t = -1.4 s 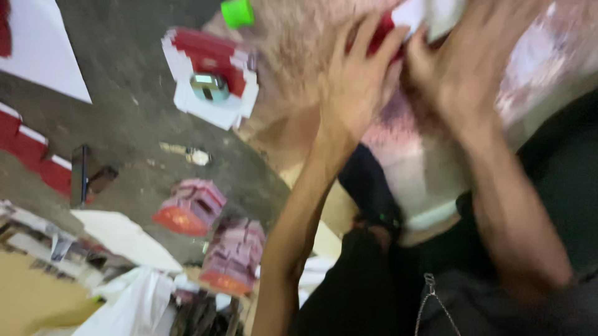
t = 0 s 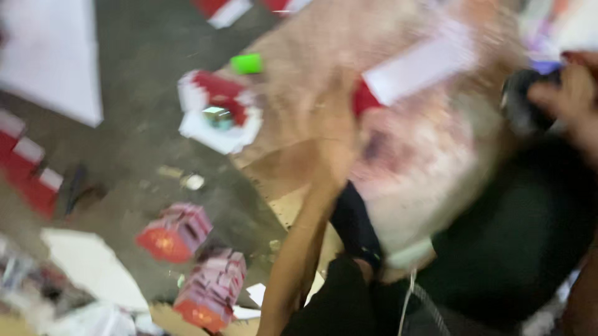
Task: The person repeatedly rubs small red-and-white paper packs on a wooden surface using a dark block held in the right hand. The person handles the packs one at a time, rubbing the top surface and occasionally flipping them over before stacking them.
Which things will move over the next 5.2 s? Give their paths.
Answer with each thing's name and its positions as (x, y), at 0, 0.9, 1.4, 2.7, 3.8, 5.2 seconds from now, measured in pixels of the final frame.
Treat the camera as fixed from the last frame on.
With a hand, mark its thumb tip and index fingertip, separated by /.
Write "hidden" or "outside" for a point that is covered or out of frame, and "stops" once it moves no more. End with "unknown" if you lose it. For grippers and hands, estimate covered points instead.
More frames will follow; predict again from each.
dark rubbing block with wooden knob: hidden (441, 74) (454, 104) (462, 75) (465, 74) (432, 79)
red-and-white paper pack: (411, 71) (402, 97) (398, 83) (410, 93) (408, 92) (394, 92)
left hand: (371, 110)/(347, 73) (384, 117)/(353, 77) (375, 118)/(343, 79) (386, 124)/(358, 91) (382, 119)/(349, 83) (382, 118)/(349, 82)

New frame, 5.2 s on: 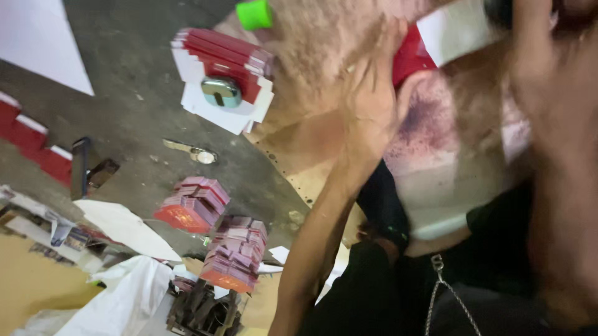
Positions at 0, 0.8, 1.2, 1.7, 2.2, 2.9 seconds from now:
dark rubbing block with wooden knob: (512, 11) (590, 13) (456, 48) (534, 4) (516, 7) hidden
red-and-white paper pack: (450, 34) (480, 25) (450, 9) (443, 15) (443, 25) (470, 21)
left hand: (427, 70)/(387, 20) (429, 67)/(393, 13) (432, 72)/(400, 25) (421, 62)/(382, 13) (421, 63)/(385, 15) (415, 53)/(417, 25)
right hand: (518, 39)/(530, 1) (456, 72)/(483, 26) (447, 76)/(471, 34) (537, 50)/(559, 31) (519, 22)/(533, 26) (493, 89)/(537, 46)

